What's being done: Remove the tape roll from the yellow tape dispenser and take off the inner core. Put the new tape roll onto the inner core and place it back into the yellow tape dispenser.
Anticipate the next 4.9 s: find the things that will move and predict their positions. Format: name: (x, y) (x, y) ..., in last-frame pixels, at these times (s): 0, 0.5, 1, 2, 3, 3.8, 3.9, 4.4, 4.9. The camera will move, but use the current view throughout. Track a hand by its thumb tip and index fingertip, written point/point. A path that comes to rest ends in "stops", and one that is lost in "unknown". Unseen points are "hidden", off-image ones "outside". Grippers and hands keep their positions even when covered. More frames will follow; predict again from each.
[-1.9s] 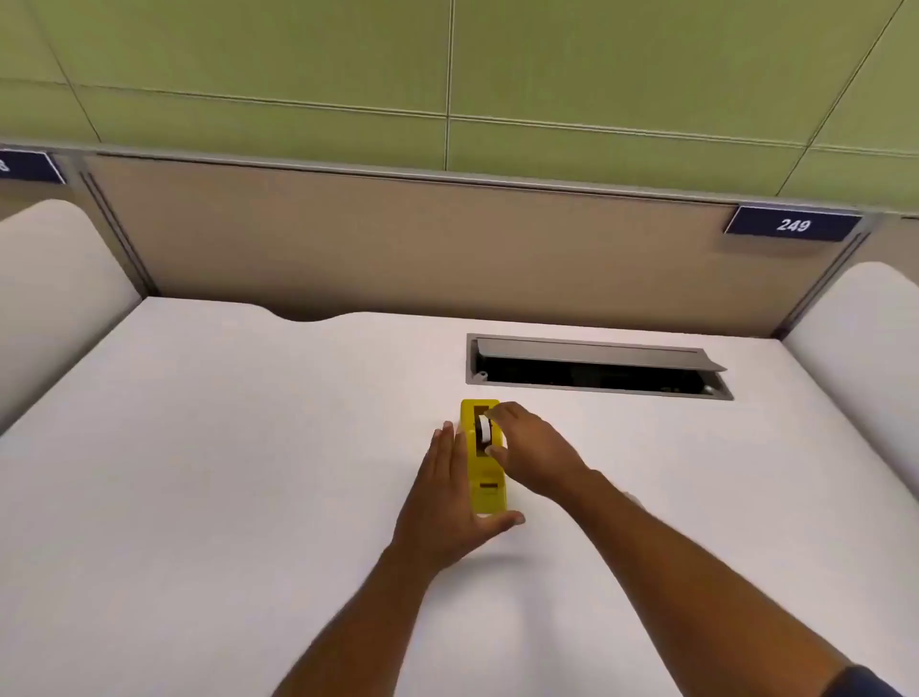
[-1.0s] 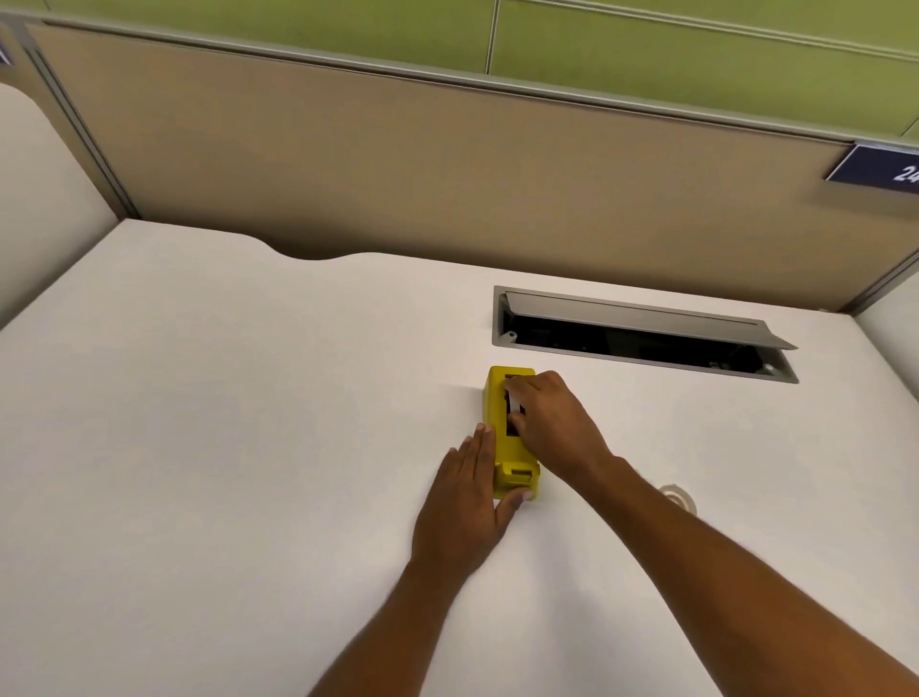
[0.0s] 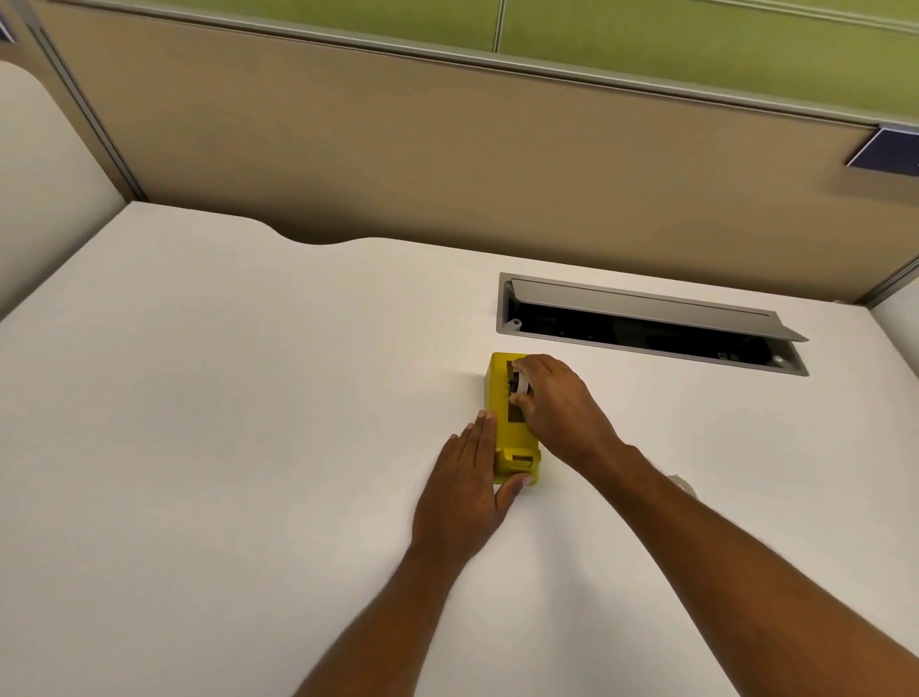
white tape roll: (521, 382) (547, 376) (600, 362) (693, 388) hidden (678, 404) stops
black inner core: (514, 384) (538, 374) (613, 374) (891, 460) (834, 436) (695, 373) (683, 378) (660, 388) (642, 378)
clear tape roll: (682, 487) (682, 487) (682, 487) (682, 487) (682, 487) (679, 495) (673, 495) (671, 460) (655, 383)
left hand: (528, 473)/(489, 411) (514, 392)/(481, 349) (596, 351)/(614, 356) (727, 403)/(693, 364) (768, 383)/(748, 377) (699, 368)/(686, 364) (689, 373)/(673, 369) (663, 383)/(652, 382) (645, 370)/(640, 368)
right hand: (510, 392)/(516, 359) (533, 386)/(540, 347) (607, 384)/(604, 338) (890, 471)/(902, 445) (835, 445)/(843, 423) (696, 518)/(681, 470) (695, 517)/(663, 468) (670, 466)/(664, 446) (674, 368)/(645, 368)

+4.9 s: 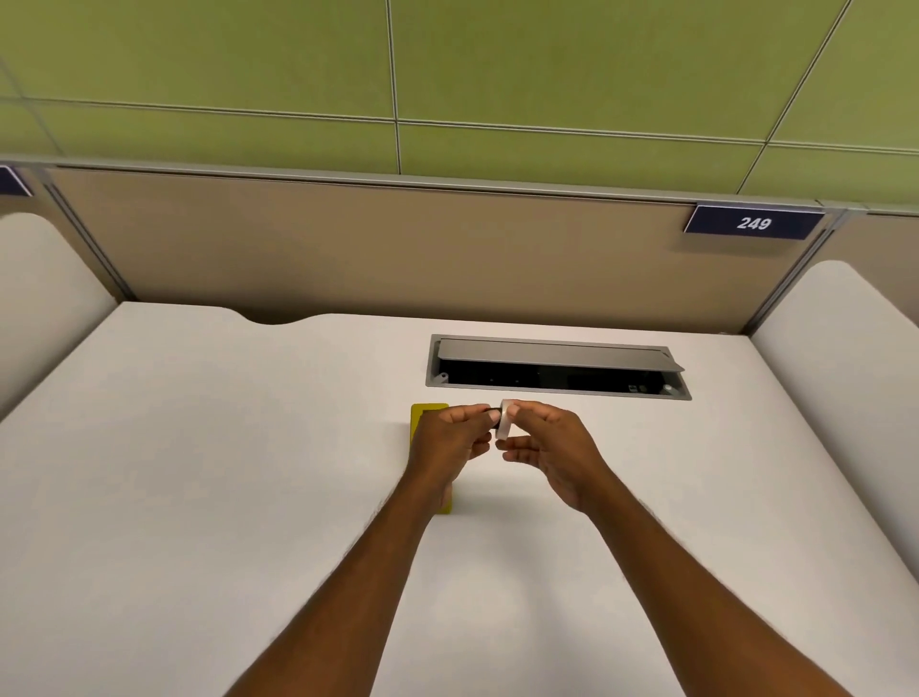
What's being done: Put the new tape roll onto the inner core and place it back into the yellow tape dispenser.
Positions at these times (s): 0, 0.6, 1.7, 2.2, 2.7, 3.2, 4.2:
black inner core: (495, 417) (463, 415) hidden hidden hidden hidden hidden
clear tape roll: (504, 420) (474, 420) (441, 427) stops
left hand: (494, 411)/(495, 409) (462, 418)/(468, 407) (447, 487)/(398, 423) (448, 491)/(404, 432) (448, 491)/(407, 432) (447, 490)/(408, 434) (420, 442)/(420, 420)
right hand: (510, 407)/(496, 409) (477, 403)/(463, 406) (430, 411)/(431, 425) (425, 406)/(431, 404) (430, 413)/(434, 419) (423, 414)/(432, 412) (426, 433)/(428, 434)

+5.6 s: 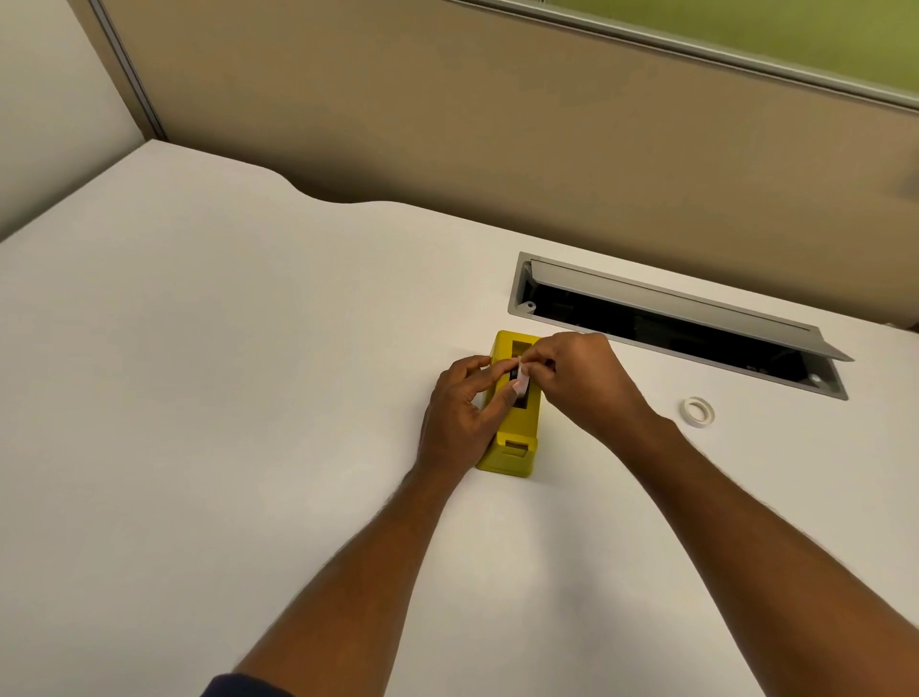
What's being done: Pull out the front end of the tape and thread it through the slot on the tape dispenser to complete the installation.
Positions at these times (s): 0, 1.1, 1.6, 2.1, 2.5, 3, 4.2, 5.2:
left hand: (515, 378)/(510, 355) (516, 381)/(511, 343) (519, 381)/(509, 341) stops
right hand: (525, 360)/(519, 361) (525, 368)/(517, 365) (524, 366)/(519, 361) (518, 364)/(520, 366) (523, 356)/(520, 363) (517, 352)/(515, 341) (520, 350)/(517, 356) (517, 355)/(517, 365)

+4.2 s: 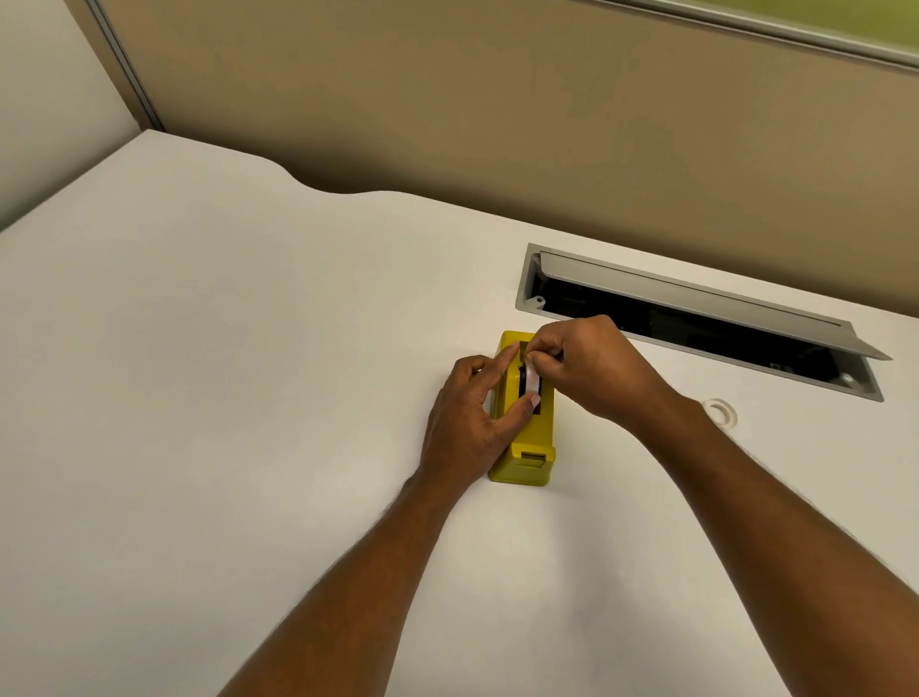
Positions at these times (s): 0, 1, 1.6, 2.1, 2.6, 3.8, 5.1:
right hand: (527, 349)/(525, 356) (524, 356)/(524, 366) (539, 333)/(531, 335) (530, 335)/(526, 331) (526, 329)/(520, 328) (536, 316)/(532, 310) (558, 316)/(552, 313)

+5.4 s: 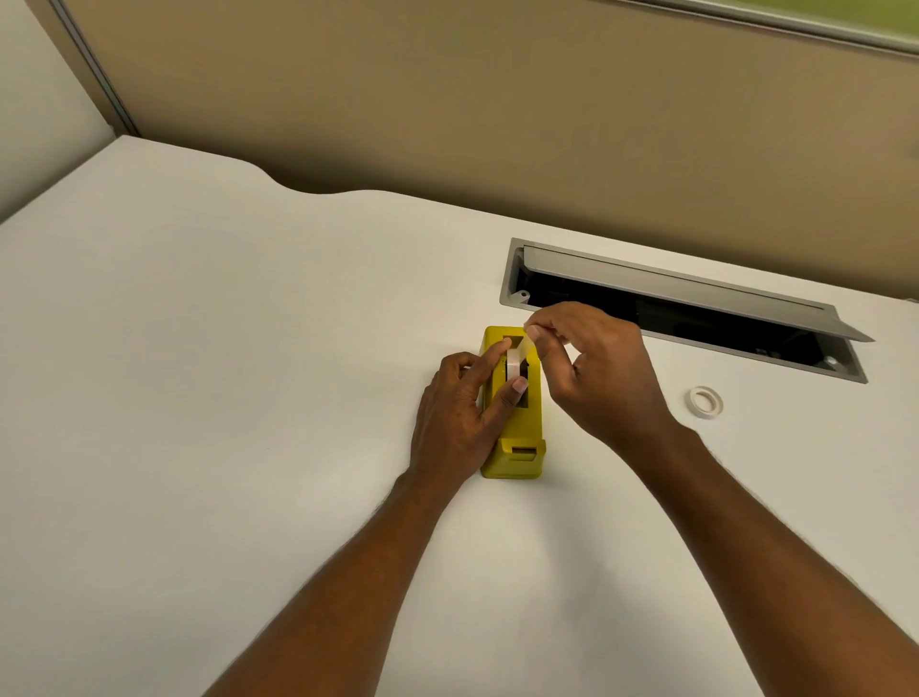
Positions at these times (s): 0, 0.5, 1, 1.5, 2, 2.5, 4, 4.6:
left hand: (515, 377)/(500, 342) (513, 378)/(501, 343) (516, 377)/(501, 342) (502, 373)/(500, 345) (498, 372)/(498, 345) (509, 375)/(500, 344) (510, 377)/(499, 343) (505, 375)/(484, 329)
right hand: (536, 329)/(529, 326) (542, 322)/(536, 316) (536, 339)/(532, 332) (540, 358)/(536, 353) (526, 440)/(529, 430) (529, 470)/(530, 460) (518, 493)/(522, 483) (530, 481)/(530, 469)

